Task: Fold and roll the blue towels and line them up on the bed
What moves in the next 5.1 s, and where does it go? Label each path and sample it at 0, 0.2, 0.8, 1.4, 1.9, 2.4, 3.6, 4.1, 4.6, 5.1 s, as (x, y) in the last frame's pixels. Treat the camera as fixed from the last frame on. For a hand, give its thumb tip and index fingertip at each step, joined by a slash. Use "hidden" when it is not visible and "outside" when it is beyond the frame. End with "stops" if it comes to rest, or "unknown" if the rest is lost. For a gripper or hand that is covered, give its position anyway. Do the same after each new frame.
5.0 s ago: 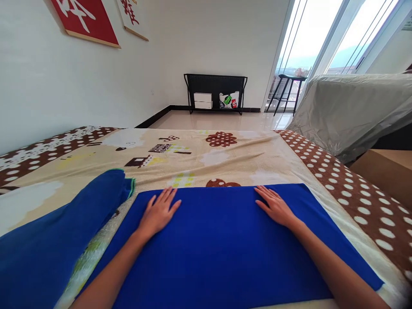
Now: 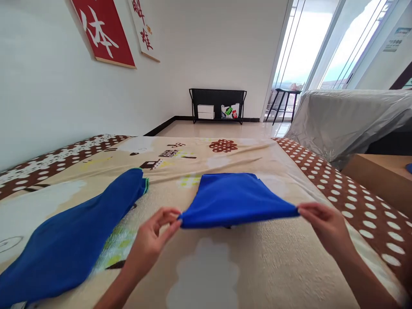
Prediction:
blue towel: (235, 202) (234, 228) (235, 231) stops
left hand: (183, 224)/(180, 216) (180, 274)/(180, 265) (181, 277)/(178, 266) (195, 207)/(192, 211) (204, 182)/(202, 184) (203, 180)/(201, 187) (205, 183)/(203, 186) (205, 183)/(204, 183) (204, 183)/(202, 184) (206, 182)/(209, 177)
right hand: (297, 211)/(296, 207) (294, 269)/(292, 264) (302, 279)/(299, 267) (268, 198)/(268, 202) (257, 185)/(261, 188) (262, 183)/(263, 185) (262, 186)/(265, 190) (262, 181)/(266, 187) (263, 182)/(266, 188) (260, 183)/(260, 180)

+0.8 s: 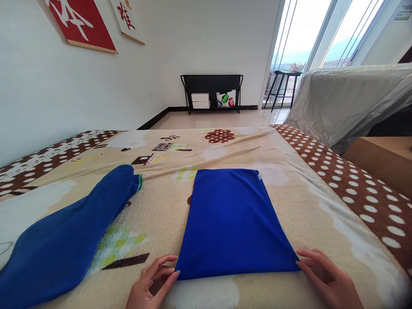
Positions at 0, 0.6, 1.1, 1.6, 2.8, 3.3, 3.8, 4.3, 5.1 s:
left hand: (178, 274)/(176, 261) (190, 202)/(188, 206) (200, 174)/(198, 177) (198, 173)/(197, 179) (200, 176)/(199, 178) (201, 175)/(200, 175) (199, 176)/(197, 177) (202, 175)/(205, 169) (219, 181)/(221, 174)
right hand: (301, 266)/(298, 254) (267, 188)/(266, 192) (255, 174)/(259, 178) (260, 172)/(261, 174) (260, 175)/(263, 179) (261, 170)/(264, 176) (262, 171)/(265, 177) (258, 172)/(258, 169) (248, 179)/(246, 173)

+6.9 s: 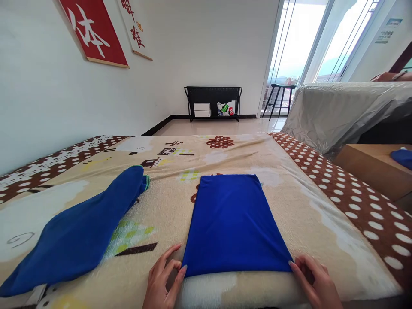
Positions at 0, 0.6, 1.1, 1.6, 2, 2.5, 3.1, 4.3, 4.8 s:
blue towel: (234, 223) (235, 230) (234, 229) (236, 230) (235, 232) (236, 231) (235, 232) (236, 228) (236, 228)
left hand: (182, 269)/(181, 270) (180, 281)/(177, 288) (182, 281)/(179, 286) (182, 286)/(181, 288) (181, 290)/(181, 292) (180, 292)/(181, 291) (179, 290)/(180, 291) (231, 237)/(234, 218) (233, 251)/(228, 229)
right hand: (290, 267)/(295, 271) (299, 275)/(302, 276) (298, 276)/(302, 277) (300, 278)/(301, 276) (300, 279)/(301, 277) (300, 279)/(302, 276) (301, 279)/(301, 276) (241, 236)/(236, 219) (246, 245)/(249, 226)

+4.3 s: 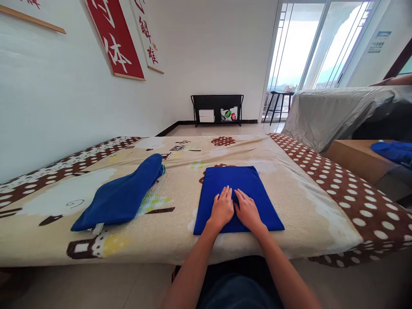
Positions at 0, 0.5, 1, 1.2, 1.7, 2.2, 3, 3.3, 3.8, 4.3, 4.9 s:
left hand: (230, 200)/(232, 189) (231, 210)/(228, 197) (217, 227)/(214, 210) (211, 229)/(212, 212) (235, 223)/(234, 208) (220, 225)/(216, 210) (224, 199)/(224, 187) (231, 186)/(230, 177) (217, 173)/(213, 168) (229, 172)/(228, 166) (218, 171)/(213, 167)
right hand: (237, 200)/(234, 190) (242, 208)/(245, 196) (259, 222)/(260, 208) (264, 224)/(263, 215) (240, 222)/(235, 210) (259, 219)/(258, 209) (238, 199)/(238, 188) (233, 186)/(232, 178) (246, 172)/(248, 167) (231, 171)/(228, 167) (242, 171)/(243, 166)

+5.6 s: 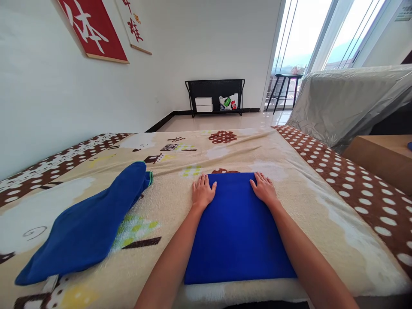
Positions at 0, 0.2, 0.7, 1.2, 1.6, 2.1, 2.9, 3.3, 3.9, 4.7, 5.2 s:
right hand: (251, 181)/(255, 173) (252, 181)/(255, 174) (247, 188)/(247, 179) (244, 230)/(235, 215) (261, 281)/(247, 256) (294, 274)/(280, 256) (298, 272)/(287, 262) (298, 272)/(289, 262) (299, 271)/(292, 260) stops

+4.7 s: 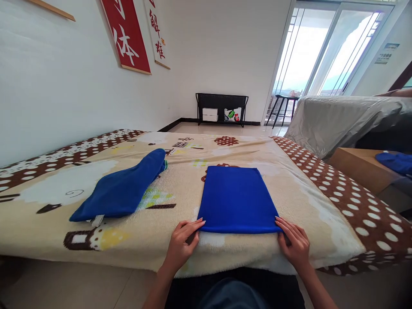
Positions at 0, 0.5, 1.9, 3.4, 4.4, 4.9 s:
left hand: (196, 230)/(206, 223) (196, 231)/(206, 223) (197, 230)/(206, 222) (198, 230)/(206, 220) (191, 231)/(200, 229) (194, 224)/(196, 222)
right hand: (281, 234)/(275, 223) (281, 234)/(276, 222) (282, 232)/(276, 222) (282, 234)/(278, 223) (286, 234)/(278, 228) (280, 224)/(280, 223)

